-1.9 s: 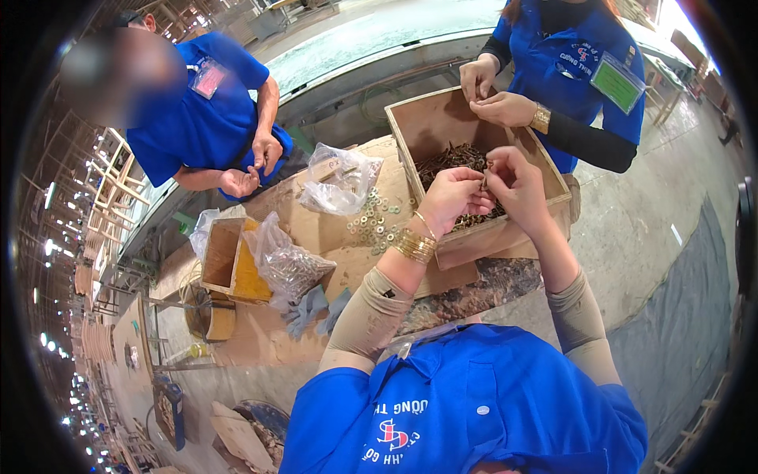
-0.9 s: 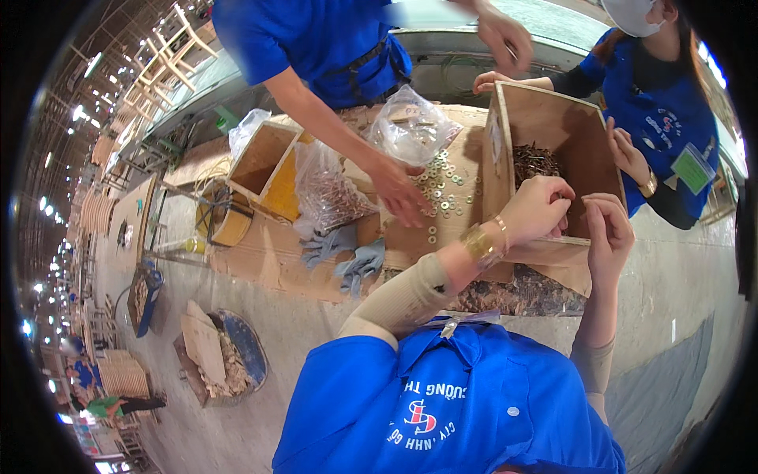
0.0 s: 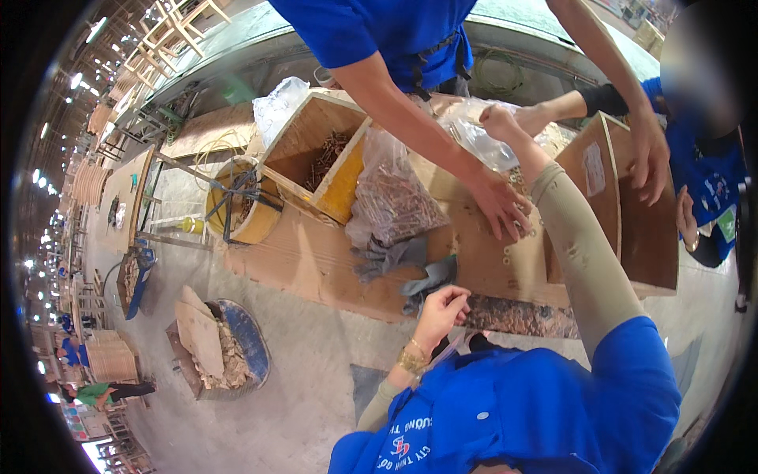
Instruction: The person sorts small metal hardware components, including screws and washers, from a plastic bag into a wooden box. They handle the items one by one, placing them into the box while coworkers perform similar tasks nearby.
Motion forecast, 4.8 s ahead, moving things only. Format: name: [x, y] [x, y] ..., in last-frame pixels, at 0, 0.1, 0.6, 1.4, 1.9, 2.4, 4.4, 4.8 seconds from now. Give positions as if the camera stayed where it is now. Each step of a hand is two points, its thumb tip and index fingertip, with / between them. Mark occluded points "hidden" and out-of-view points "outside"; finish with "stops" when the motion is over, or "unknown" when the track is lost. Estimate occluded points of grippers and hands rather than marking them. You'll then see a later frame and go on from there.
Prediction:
handful of brass screws: hidden hidden hidden hidden [509, 122] [524, 281] [522, 316] [532, 324]
left hand: [464, 296]/[469, 296] [453, 298]/[457, 297] [440, 288]/[444, 287] [452, 288]/[456, 287] [476, 247]/[474, 238] [482, 200]/[476, 185] [507, 225]/[509, 224] [503, 228]/[506, 222]
right hand: [485, 123]/[480, 120] [487, 127]/[479, 123] [483, 134]/[488, 128] [470, 153]/[468, 147] [505, 121]/[509, 116] [521, 265]/[518, 265] [519, 312]/[516, 315] [532, 315]/[527, 317]

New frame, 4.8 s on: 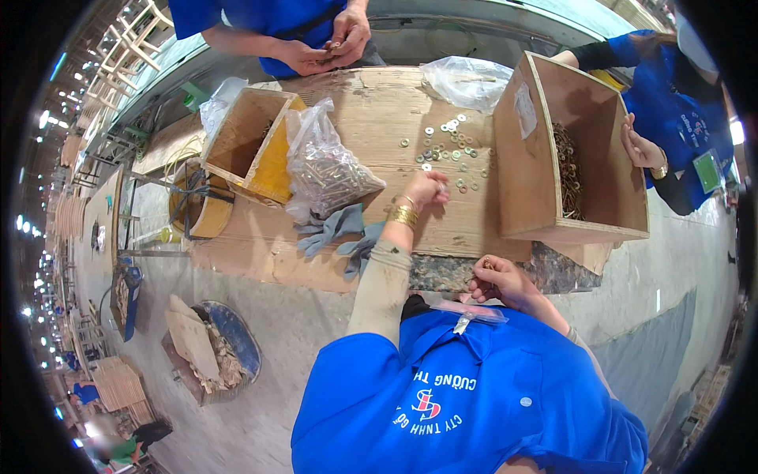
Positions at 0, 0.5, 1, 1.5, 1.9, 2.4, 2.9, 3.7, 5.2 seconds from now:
handful of brass screws: [482, 278] [493, 274] [463, 226] [430, 201] [453, 224] [447, 233] [471, 174] hidden [440, 176]
handful of metal washers: [441, 188] [425, 189] [406, 191] [407, 213] [427, 223] hidden hidden hidden hidden
left hand: [445, 186]/[448, 180] [478, 176]/[482, 168] [408, 187]/[413, 183] [408, 211]/[414, 206] [429, 217]/[432, 219] [434, 230]/[430, 236] [432, 223]/[433, 213] [429, 187]/[429, 183] [404, 210]/[408, 207]
right hand: [479, 269]/[476, 272] [494, 270]/[490, 271] [453, 229]/[451, 229] [417, 195]/[422, 203] [445, 213]/[449, 222] [437, 240]/[436, 237] [461, 181]/[464, 172] [456, 167]/[467, 152] [436, 168]/[434, 163]

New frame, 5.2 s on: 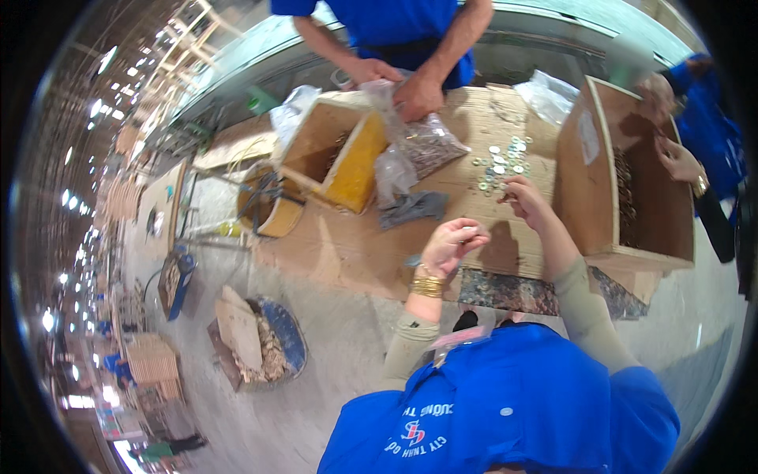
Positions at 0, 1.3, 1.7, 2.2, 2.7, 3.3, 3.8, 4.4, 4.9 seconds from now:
handful of brass screws: [508, 196] [563, 192] [627, 181] [677, 244] [674, 230] [677, 195] [662, 199] [656, 199] [678, 202]
handful of metal washers: hidden [544, 184] [607, 169] [621, 173] [632, 176] [637, 209] [638, 202] [634, 201] [634, 196]
left hand: [474, 226]/[477, 224] [549, 178]/[556, 183] [614, 161]/[617, 168] [642, 172]/[639, 175] [649, 171]/[648, 175] [653, 202]/[654, 206] [650, 196]/[655, 204] [647, 195]/[653, 199] [648, 189]/[649, 189]
right hand: [505, 187]/[503, 182] [564, 193]/[559, 175] [626, 179]/[622, 164] [690, 229]/[681, 215] [686, 210]/[675, 212] [674, 190]/[671, 186] [663, 194]/[662, 185] [653, 195]/[649, 182] [687, 182]/[678, 173]

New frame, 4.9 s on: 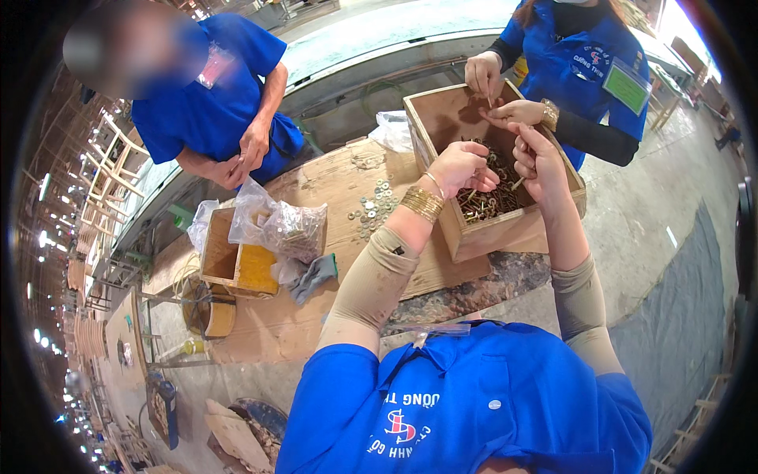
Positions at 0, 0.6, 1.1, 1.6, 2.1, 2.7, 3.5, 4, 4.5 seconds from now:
handful of brass screws: [525, 152] [532, 159] [537, 165] [525, 164] [513, 144] [495, 148] [527, 144] [511, 148] [506, 148]
handful of metal washers: [480, 175] hidden hidden [493, 186] [492, 161] [474, 157] [484, 159] [491, 161] [490, 162]
left hand: [489, 161]/[494, 160] [510, 174]/[510, 181] [498, 177]/[505, 170] [505, 169]/[509, 175] [502, 146]/[510, 152] [481, 144]/[491, 146] [475, 147]/[481, 137] [494, 157]/[497, 155] [498, 152]/[503, 153]
right hand: [524, 128]/[511, 128] [533, 147]/[523, 138] [543, 152]/[538, 148] [532, 155]/[528, 153] [512, 145]/[511, 139] [496, 150]/[488, 142] [520, 143]/[517, 140] [509, 144]/[513, 142] [508, 145]/[509, 135]

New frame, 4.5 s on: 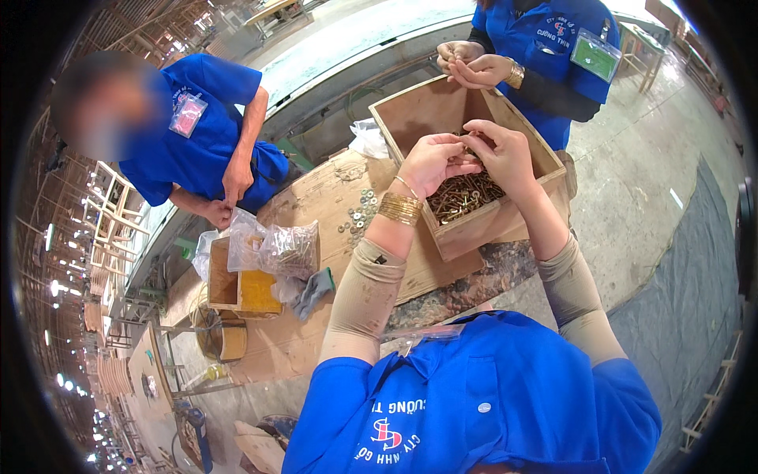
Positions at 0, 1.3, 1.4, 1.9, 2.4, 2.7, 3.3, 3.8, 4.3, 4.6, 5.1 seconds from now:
large clear plastic bag of screws: [282, 249] [282, 249] [282, 249] [282, 249] [282, 249] [282, 249] [282, 256] [282, 250] [285, 252] [286, 252] [306, 259]
left hand: [464, 146]/[470, 147] [369, 261]/[369, 250] [379, 286]/[381, 280] [365, 312]/[366, 304] [361, 315]/[360, 308] [362, 302]/[362, 297] [357, 313]/[359, 307] [294, 276]/[285, 278] [306, 269]/[293, 265] [306, 271]/[298, 265] [305, 251]/[293, 261]
right hand: [470, 138]/[470, 128] [365, 287]/[366, 286] [358, 277]/[358, 276] [264, 238]/[265, 234] [275, 236]/[269, 232] [278, 231]/[270, 227] [274, 242]/[273, 234] [264, 220]/[273, 215] [283, 222]/[297, 231] [292, 224]/[308, 234] [321, 227]/[317, 244]

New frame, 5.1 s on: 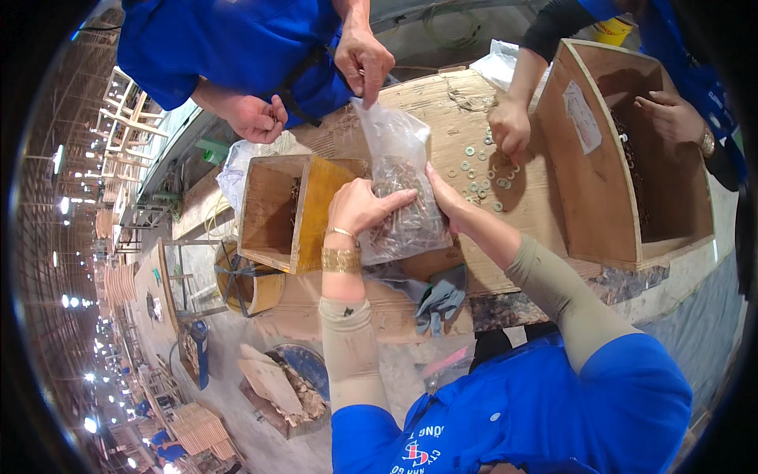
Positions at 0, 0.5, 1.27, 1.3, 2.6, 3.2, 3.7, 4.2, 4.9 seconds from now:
large clear plastic bag of screws: [400, 204] [412, 198] [392, 188] [390, 190] [401, 181] [410, 198] [399, 188] [388, 182] [387, 189]
left hand: [407, 196]/[380, 204] [404, 181]/[390, 196] [380, 169]/[376, 178] [377, 170]/[372, 180] [391, 150]/[392, 163] [403, 149]/[398, 171] [379, 151]/[375, 161] [417, 173]/[410, 159] [477, 221]/[482, 212]
right hand: [428, 162]/[408, 181] [440, 178]/[414, 187] [426, 175]/[393, 179] [422, 177]/[392, 183] [432, 176]/[410, 173] [436, 173]/[414, 174] [426, 170]/[406, 167] [447, 229]/[441, 221] [502, 183]/[497, 172]

